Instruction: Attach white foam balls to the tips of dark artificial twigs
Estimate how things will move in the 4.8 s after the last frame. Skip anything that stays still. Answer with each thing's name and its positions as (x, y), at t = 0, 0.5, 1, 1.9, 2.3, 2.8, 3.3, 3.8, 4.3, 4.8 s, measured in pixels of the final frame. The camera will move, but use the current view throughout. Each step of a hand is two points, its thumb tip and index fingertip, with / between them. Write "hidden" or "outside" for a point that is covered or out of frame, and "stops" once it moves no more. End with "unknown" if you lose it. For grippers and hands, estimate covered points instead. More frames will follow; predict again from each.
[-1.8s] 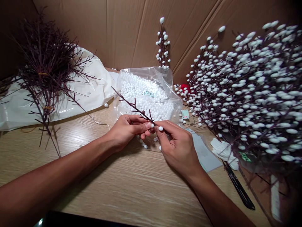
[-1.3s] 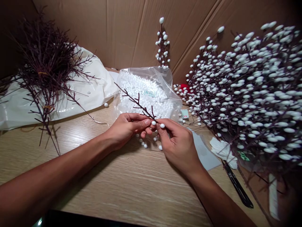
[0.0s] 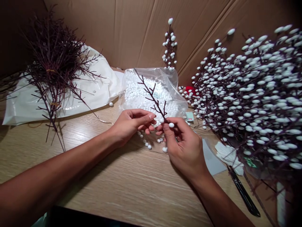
dark artificial twig: (158, 105) (156, 115) (162, 119) (165, 113) (163, 114) (159, 118) (159, 117) (165, 114) stops
left hand: (158, 116)/(157, 117) (163, 122)/(165, 117) (168, 125)/(159, 126) (152, 138)/(153, 141) (143, 146)/(149, 149) (157, 129)/(157, 128) (158, 131)/(157, 130) (166, 129)/(160, 127) (168, 129)/(162, 129) (166, 128)/(162, 128)
right hand: (161, 126)/(160, 123) (166, 130)/(154, 134) (158, 128)/(157, 129) (164, 125)/(164, 126) (162, 126)/(163, 129) (159, 129)/(160, 132) (159, 128)/(163, 133) (161, 128)/(163, 131) stops

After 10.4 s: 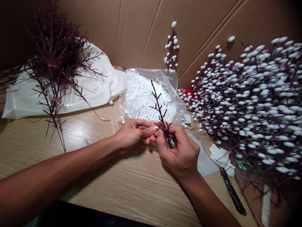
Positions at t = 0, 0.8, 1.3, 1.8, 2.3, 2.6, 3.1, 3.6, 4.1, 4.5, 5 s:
dark artificial twig: (161, 117) (161, 116) (160, 117) (159, 117) (158, 117) (165, 115) (169, 111) (171, 113) (171, 116) (169, 113) (168, 115)
white foam ball: (156, 128) (156, 129) (155, 129) (155, 129) (155, 129) (157, 128) (158, 127) (161, 133) stops
left hand: (164, 131)/(158, 131) (164, 131)/(157, 132) (162, 132)/(157, 132) (160, 131)/(157, 132) (158, 131)/(157, 131) (165, 130)/(160, 131) (164, 129)/(159, 129) (165, 135)/(159, 134) stops
right hand: (159, 132)/(160, 128) (158, 131)/(160, 127) (158, 133)/(158, 127) (158, 133)/(157, 128) (158, 133)/(156, 127) (160, 131)/(161, 129) (162, 130)/(162, 128) (165, 131)/(162, 129) (164, 131)/(163, 131) (163, 131)/(161, 127) (165, 130)/(163, 133)

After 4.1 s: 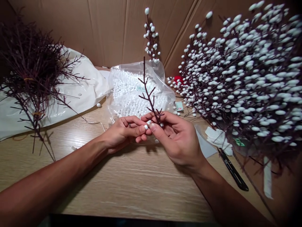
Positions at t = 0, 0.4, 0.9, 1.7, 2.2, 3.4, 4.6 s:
dark artificial twig: (152, 107) (151, 105) (150, 107) (151, 106) (149, 106) (148, 107) (146, 110)

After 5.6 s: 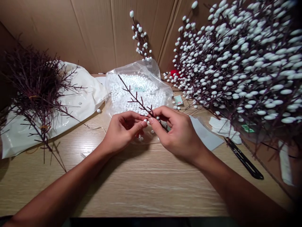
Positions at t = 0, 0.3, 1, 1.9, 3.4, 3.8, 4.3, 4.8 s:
dark artificial twig: (144, 108) (144, 108) (143, 108) (151, 111) (148, 119) stops
right hand: (150, 119)/(151, 122) (149, 120)/(150, 123) (147, 120)/(147, 121) (149, 117)/(149, 121) (145, 121)/(142, 120) (143, 124)/(142, 124) (144, 125)/(143, 127) (144, 125)/(141, 125)

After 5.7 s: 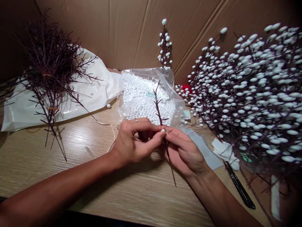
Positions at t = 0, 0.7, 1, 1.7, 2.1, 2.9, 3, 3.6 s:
dark artificial twig: (162, 127) (163, 126) (170, 117) (166, 116) (158, 116) (157, 121) (155, 121) (152, 123)
white foam ball: (163, 131) (163, 129) (161, 124) (159, 126) (157, 125) hidden hidden hidden
left hand: (164, 135)/(167, 133) (164, 134)/(167, 131) (162, 130)/(164, 122) (159, 127)/(160, 128) (157, 128)/(158, 126) (155, 126)/(156, 124) (160, 122)/(157, 124) (164, 122)/(155, 128)
right hand: (161, 131)/(156, 130) (163, 130)/(158, 127) (165, 123)/(163, 121) (161, 125)/(158, 125) (158, 128)/(159, 128) (162, 127)/(160, 125) (162, 126)/(158, 123) (160, 129)/(155, 127)

